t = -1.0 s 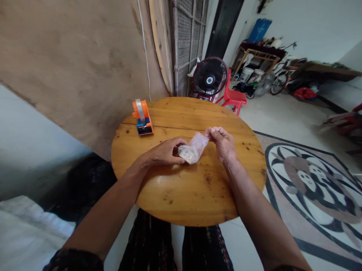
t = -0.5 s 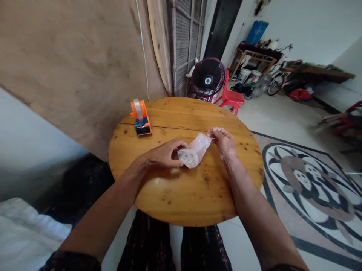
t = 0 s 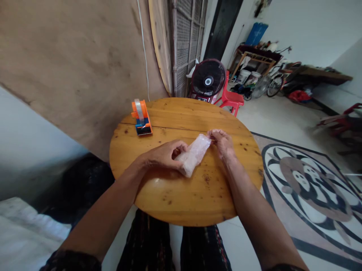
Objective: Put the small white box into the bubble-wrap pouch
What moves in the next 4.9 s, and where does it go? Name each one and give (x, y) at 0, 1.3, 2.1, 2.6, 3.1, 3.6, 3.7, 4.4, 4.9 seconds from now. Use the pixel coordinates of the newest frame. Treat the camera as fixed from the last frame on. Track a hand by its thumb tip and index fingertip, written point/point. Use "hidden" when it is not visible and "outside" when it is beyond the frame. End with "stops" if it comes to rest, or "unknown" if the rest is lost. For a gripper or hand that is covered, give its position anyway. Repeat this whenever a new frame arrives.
small white box with red logo: (188, 163) (186, 153) stops
pink bubble-wrap pouch: (194, 155) (189, 145) (193, 145) (190, 146) (186, 143) stops
left hand: (183, 168)/(187, 155) (189, 165)/(193, 142) (190, 152)/(190, 148) (181, 145)/(181, 145) (166, 135)/(164, 140) (173, 138)/(172, 129) (174, 136)/(172, 132) (173, 132)/(167, 141) (166, 130)/(160, 139)
right hand: (212, 131)/(211, 134) (195, 138)/(197, 136) (210, 141)/(208, 145) (209, 142)/(206, 144) (208, 141)/(206, 143) (205, 140)/(202, 140) (204, 139)/(202, 138) (208, 131)/(207, 139) (210, 131)/(213, 140)

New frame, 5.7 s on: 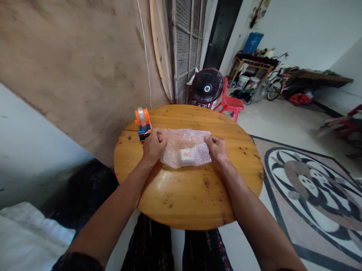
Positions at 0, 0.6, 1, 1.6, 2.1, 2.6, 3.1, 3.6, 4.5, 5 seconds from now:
small white box with red logo: (187, 156) (187, 156) (187, 156) (187, 154) (187, 153) (187, 155) (187, 156) (187, 155) (191, 151) (193, 150)
pink bubble-wrap pouch: (185, 148) (186, 147) (185, 147) (185, 146) (183, 142) (186, 150) (187, 155) (187, 159) stops
left hand: (165, 140)/(162, 135) (165, 134)/(170, 132) (176, 140)/(179, 137) (185, 156)/(187, 144) (191, 161)/(197, 148) (182, 144)/(182, 145) (181, 157)/(183, 146) (172, 157)/(181, 146) (179, 158)/(182, 158) (191, 171)/(194, 144)
right hand: (205, 137)/(208, 145) (205, 138)/(208, 145) (204, 138)/(207, 145) (211, 134)/(211, 139) (188, 159)/(180, 146) (202, 138)/(195, 150) (194, 152)/(191, 145) (188, 162)/(188, 156) (191, 155)/(193, 149) (193, 155)/(193, 148)

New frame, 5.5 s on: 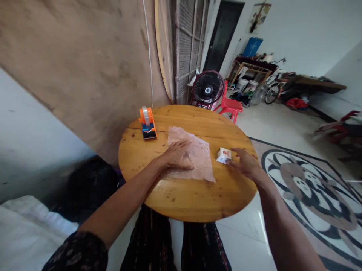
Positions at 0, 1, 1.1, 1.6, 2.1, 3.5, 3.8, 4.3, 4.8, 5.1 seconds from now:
left hand: (191, 168)/(193, 143) (190, 162)/(188, 145) (189, 157)/(188, 146) (190, 152)/(191, 146) (189, 153)/(187, 143) (188, 161)/(189, 147) (188, 164)/(190, 147) (185, 152)/(185, 146) (186, 155)/(188, 154) (186, 157)/(191, 148)
right hand: (229, 160)/(228, 150) (193, 146)/(193, 138) (192, 146)/(193, 139) (193, 146)/(193, 139) (194, 144)/(196, 137) (193, 150)/(194, 143) (193, 150)/(194, 143) (199, 147)/(197, 145) stops

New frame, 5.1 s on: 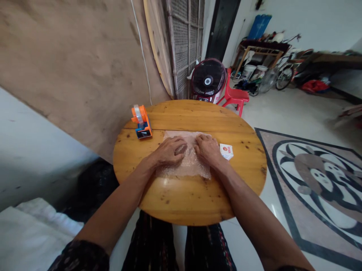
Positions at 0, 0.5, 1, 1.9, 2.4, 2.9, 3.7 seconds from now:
left hand: (182, 156)/(188, 146) (186, 161)/(188, 148) (187, 154)/(187, 144) (183, 150)/(178, 141) (184, 152)/(181, 139) (184, 153)/(179, 139) (185, 162)/(186, 145)
right hand: (196, 145)/(197, 142) (195, 142)/(198, 137) stops

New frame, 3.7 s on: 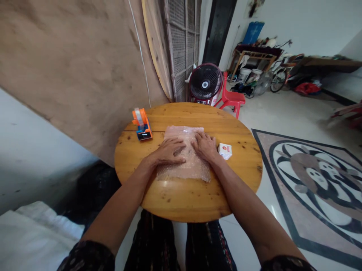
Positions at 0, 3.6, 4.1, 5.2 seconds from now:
small white box with red logo: (225, 151) (184, 147) stops
left hand: (185, 162)/(185, 146) (181, 163)/(185, 141) (182, 156)/(186, 140) (182, 153)/(187, 144)
right hand: (193, 141)/(195, 136) (186, 154)/(182, 142) (186, 156)/(183, 139) (187, 158)/(184, 144)

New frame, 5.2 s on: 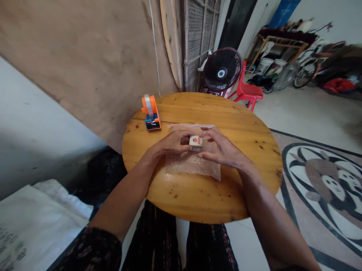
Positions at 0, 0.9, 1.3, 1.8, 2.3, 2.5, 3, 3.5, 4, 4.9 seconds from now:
pink bubble-wrap pouch: (193, 152) (188, 141) (192, 138) (197, 139) stops
left hand: (194, 149)/(200, 139) (192, 144)/(200, 139) (188, 128)/(197, 137) (193, 140)/(191, 141) (190, 139)/(190, 141) (190, 139)/(189, 142) (191, 140)/(189, 142) (190, 140)/(188, 143) (191, 139)/(188, 139) (192, 137)/(188, 139)
right hand: (199, 154)/(198, 139) (202, 147)/(198, 149) (201, 136)/(200, 139) (199, 138)/(199, 140) (202, 140)/(204, 142) (203, 138)/(206, 142) (202, 136)/(197, 134) (199, 139)/(197, 140) (199, 138)/(198, 138) (201, 139)/(195, 132)

